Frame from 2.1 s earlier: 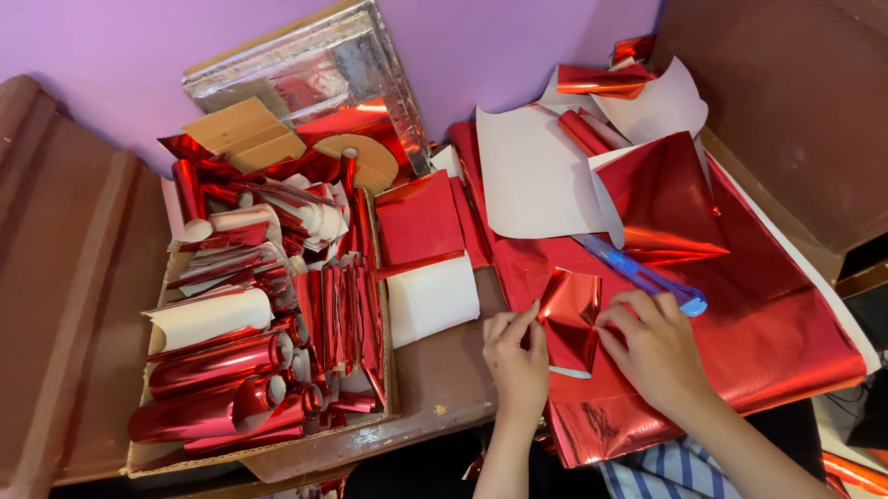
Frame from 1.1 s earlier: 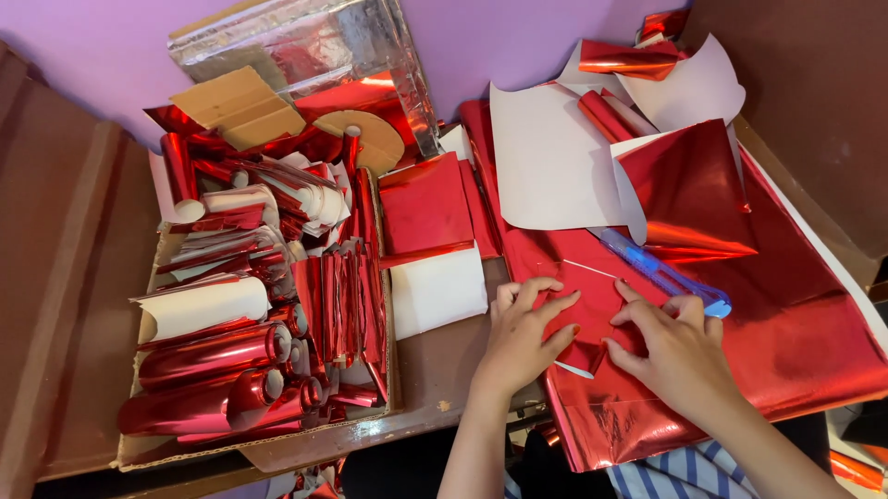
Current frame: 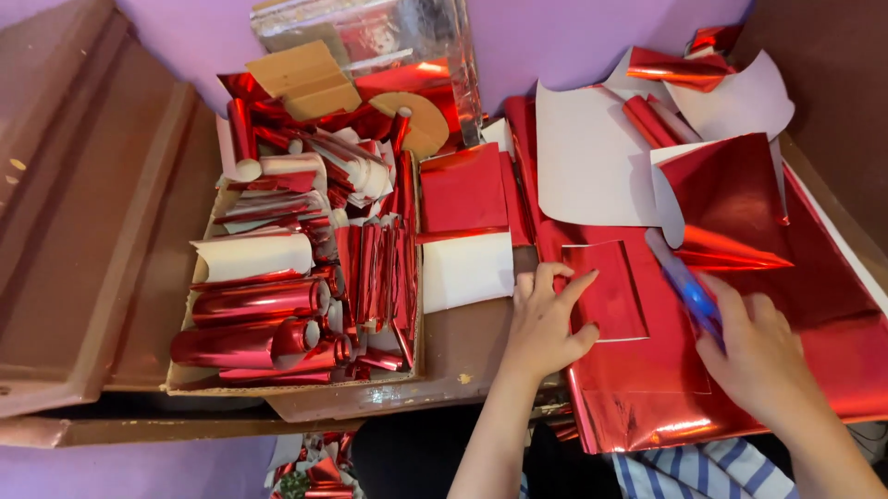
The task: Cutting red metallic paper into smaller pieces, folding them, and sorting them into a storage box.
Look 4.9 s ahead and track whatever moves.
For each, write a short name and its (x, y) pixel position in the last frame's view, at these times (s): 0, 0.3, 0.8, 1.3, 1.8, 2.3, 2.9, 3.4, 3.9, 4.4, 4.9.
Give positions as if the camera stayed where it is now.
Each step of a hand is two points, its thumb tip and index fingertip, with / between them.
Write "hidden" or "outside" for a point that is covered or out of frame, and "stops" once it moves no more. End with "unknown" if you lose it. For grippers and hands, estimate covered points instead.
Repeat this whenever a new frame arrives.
blue utility knife: (690, 291) (705, 362) (716, 405) (699, 387) (697, 359) (668, 304) (654, 266) (676, 267) (670, 266) (674, 261) (679, 261)
small red foil paper piece: (605, 291) (600, 288) (606, 278) (603, 278) (602, 284) (601, 281) (604, 283) (583, 276) (571, 271) (565, 266) (494, 182)
left hand: (587, 329)/(594, 279) (598, 323)/(592, 273) (621, 307)/(621, 265) (625, 303)/(613, 262) (630, 303)/(607, 258) (629, 303)/(602, 256) (637, 307)/(610, 257) (595, 294)/(562, 252) (554, 286)/(554, 278) (549, 291)/(542, 270) (546, 265)/(516, 229)
right hand: (707, 341)/(711, 282) (737, 423)/(723, 362) (749, 461)/(728, 411) (729, 440)/(711, 389) (732, 409)/(716, 370) (696, 345)/(683, 313) (672, 302)/(662, 266) (700, 370)/(674, 281) (660, 312)/(662, 272) stops

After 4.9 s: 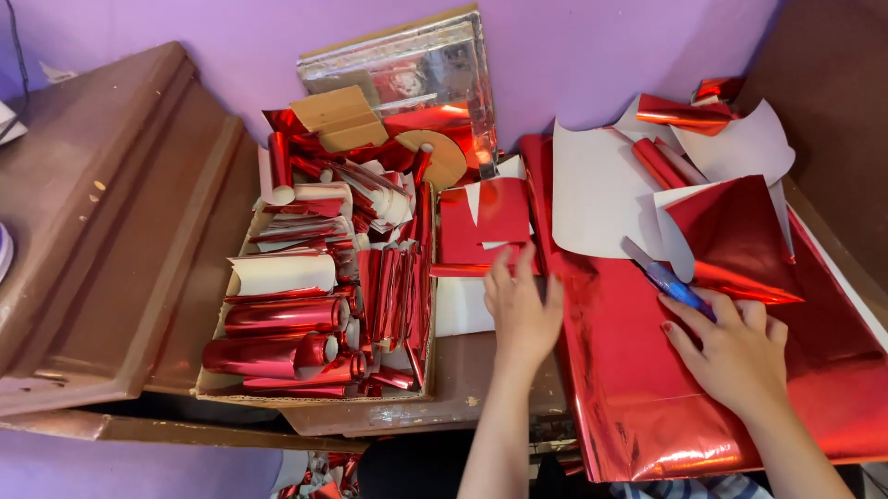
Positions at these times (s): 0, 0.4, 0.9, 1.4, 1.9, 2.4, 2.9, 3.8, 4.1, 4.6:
blue utility knife: (674, 286) (683, 287) (668, 266) stops
small red foil paper piece: (463, 301) (474, 295) (649, 319) (699, 323) (699, 335) (702, 331) (704, 324) (690, 316) (675, 310) (641, 332)
left hand: (551, 284)/(524, 250) (500, 323)/(502, 286) (629, 333)/(627, 331) (702, 333)/(696, 322) (692, 311)/(667, 275) (675, 316)/(675, 318) (672, 321)/(667, 305) (645, 304)/(648, 279) (634, 299)/(637, 277) (602, 323)/(607, 305)
right hand: (666, 333)/(669, 299) (667, 333)/(671, 300) (675, 349)/(688, 315) (691, 362)/(702, 325) (707, 353)/(709, 341) (721, 331)/(722, 329) (728, 327)/(729, 334) (722, 332)/(721, 341) (703, 325)/(704, 334) (677, 343)/(684, 331)

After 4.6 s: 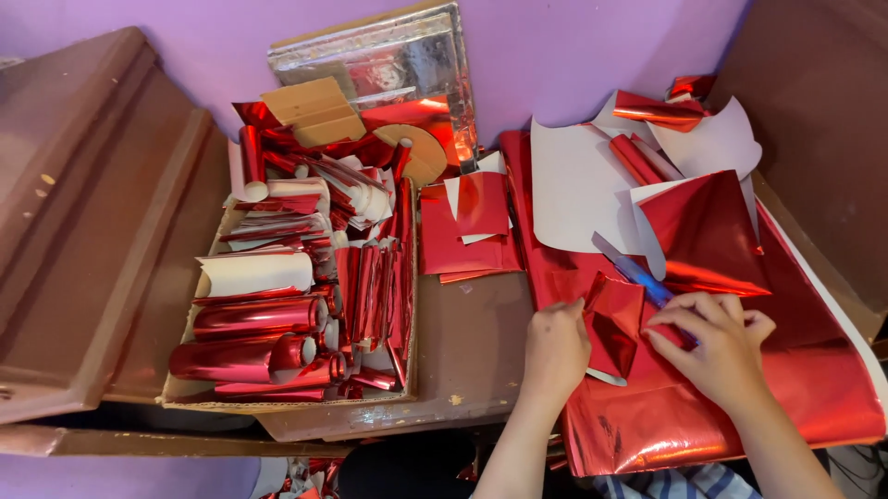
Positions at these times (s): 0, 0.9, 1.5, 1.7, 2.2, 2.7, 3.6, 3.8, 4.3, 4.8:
blue utility knife: (648, 283) (649, 276) (645, 279) (645, 277) (651, 302) (690, 376) (677, 388) (675, 382) (660, 338) (633, 291)
small red foil paper piece: (613, 327) (609, 329) (606, 331) (606, 326) (589, 302) (596, 298) (590, 295) (589, 294) stops
left hand: (576, 320)/(580, 301) (573, 324)/(582, 304) (570, 322)/(579, 303) (572, 318)/(578, 298) (596, 321)/(572, 290) (615, 326)/(608, 283) (615, 317)/(597, 273) stops
right hand: (647, 337)/(654, 325) (631, 351)/(646, 296) (626, 396)/(647, 297) (622, 396)/(648, 297) (676, 339)/(682, 320) (708, 431)/(706, 376) (697, 435)/(690, 396) (699, 429)/(690, 391) (686, 378)/(676, 351) (652, 324)/(644, 295)

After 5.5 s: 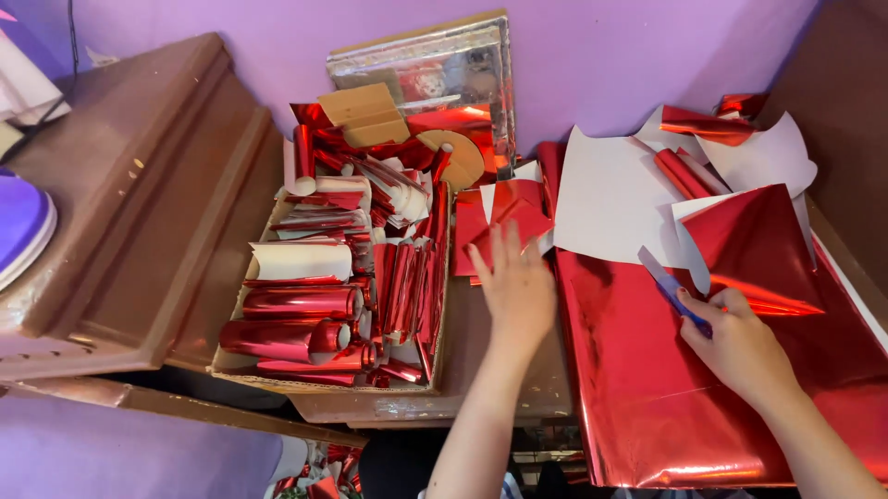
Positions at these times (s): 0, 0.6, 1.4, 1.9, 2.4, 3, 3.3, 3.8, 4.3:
blue utility knife: (677, 294) (701, 286) (723, 306) stops
small red foil paper piece with white back: (649, 333) (672, 347) (669, 336) (648, 346) (654, 352) (657, 370) (656, 377) (675, 332) (636, 312)
left hand: (545, 275)/(536, 248) (657, 422)/(644, 333) (620, 345)/(613, 351) (605, 344)/(574, 308) (605, 340)/(614, 329) (621, 366)/(631, 343) (630, 369)/(639, 346) (631, 336)/(630, 314) (601, 314)/(601, 295)
right hand: (686, 329)/(683, 297) (706, 336)/(703, 290) (703, 341)/(701, 342) (676, 353)/(690, 329) (679, 339)/(680, 339) (676, 349)/(674, 344) (671, 354)/(671, 349) (681, 365)/(703, 298) (656, 344)/(705, 284)

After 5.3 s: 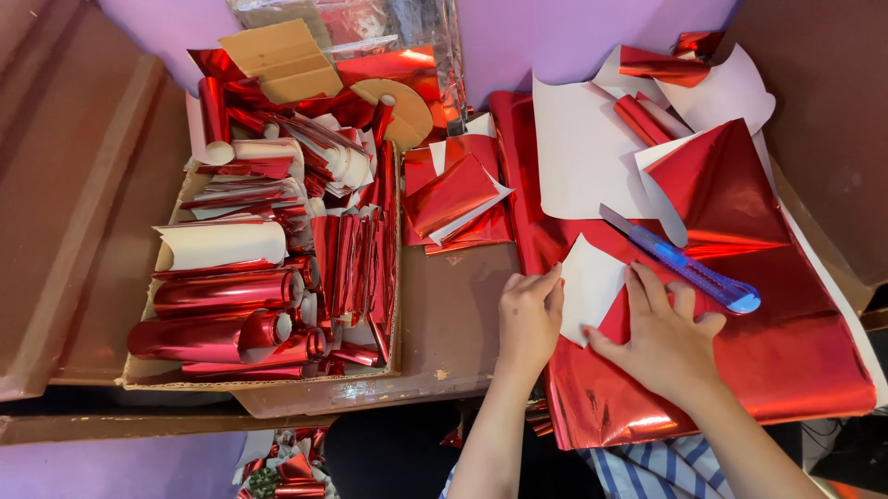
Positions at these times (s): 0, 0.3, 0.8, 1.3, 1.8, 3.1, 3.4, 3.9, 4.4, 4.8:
blue utility knife: (680, 261) (680, 261) (690, 316) (708, 383) (688, 366) (645, 268) (646, 260) (657, 267) (702, 302) (702, 302)
small red foil paper piece with white back: (590, 288) (590, 292) (599, 273) (596, 272) (594, 272) (599, 273) (593, 270) (463, 251) (472, 252) (472, 252)
large folded red foil sheet: (710, 189) (710, 189) (710, 189) (710, 189) (710, 189) (710, 189) (710, 189) (710, 189) (769, 228) (796, 188)
left hand: (558, 282)/(562, 265) (572, 295)/(589, 273) (620, 302)/(600, 258) (624, 301)/(612, 261) (622, 285)/(601, 251) (624, 290)/(587, 243) (627, 314)/(615, 260) (525, 247)/(504, 222) (663, 271)/(662, 243) (661, 288)/(630, 247)
right hand: (593, 331)/(629, 275) (596, 333)/(631, 275) (702, 362)/(705, 312) (730, 441)/(716, 386) (710, 409)/(705, 375) (662, 299)/(655, 271) (660, 293)/(655, 267) (665, 292)/(660, 265) (729, 282)/(770, 232) outside/(887, 233)

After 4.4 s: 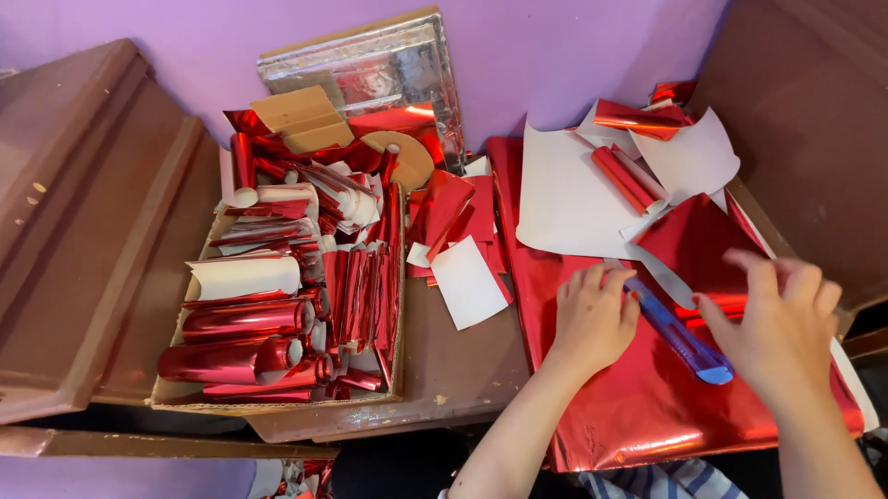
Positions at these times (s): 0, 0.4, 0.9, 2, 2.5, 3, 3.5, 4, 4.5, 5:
blue utility knife: (669, 324) (669, 324) hidden (670, 411) (679, 417) (661, 393) (664, 392) (658, 362) (637, 309) (609, 258)
large folded red foil sheet: (701, 254) (717, 217) (615, 269) (575, 282) (575, 287) (569, 285) (570, 285) (568, 289) stops
left hand: (632, 297)/(630, 272) (626, 311)/(601, 276) (577, 308)/(591, 279) (614, 296)/(600, 257) (613, 293)/(589, 255) (611, 301)/(593, 263) (614, 302)/(592, 262) (612, 304)/(590, 263) stops
right hand: (697, 307)/(728, 260) (829, 272)/(828, 258) (688, 348)/(674, 315) (687, 459)/(678, 414) (700, 469)/(685, 426) (682, 440)/(676, 402) (689, 439)/(680, 404) (693, 409)/(678, 376) (657, 344)/(645, 310) (625, 292)/(623, 261)

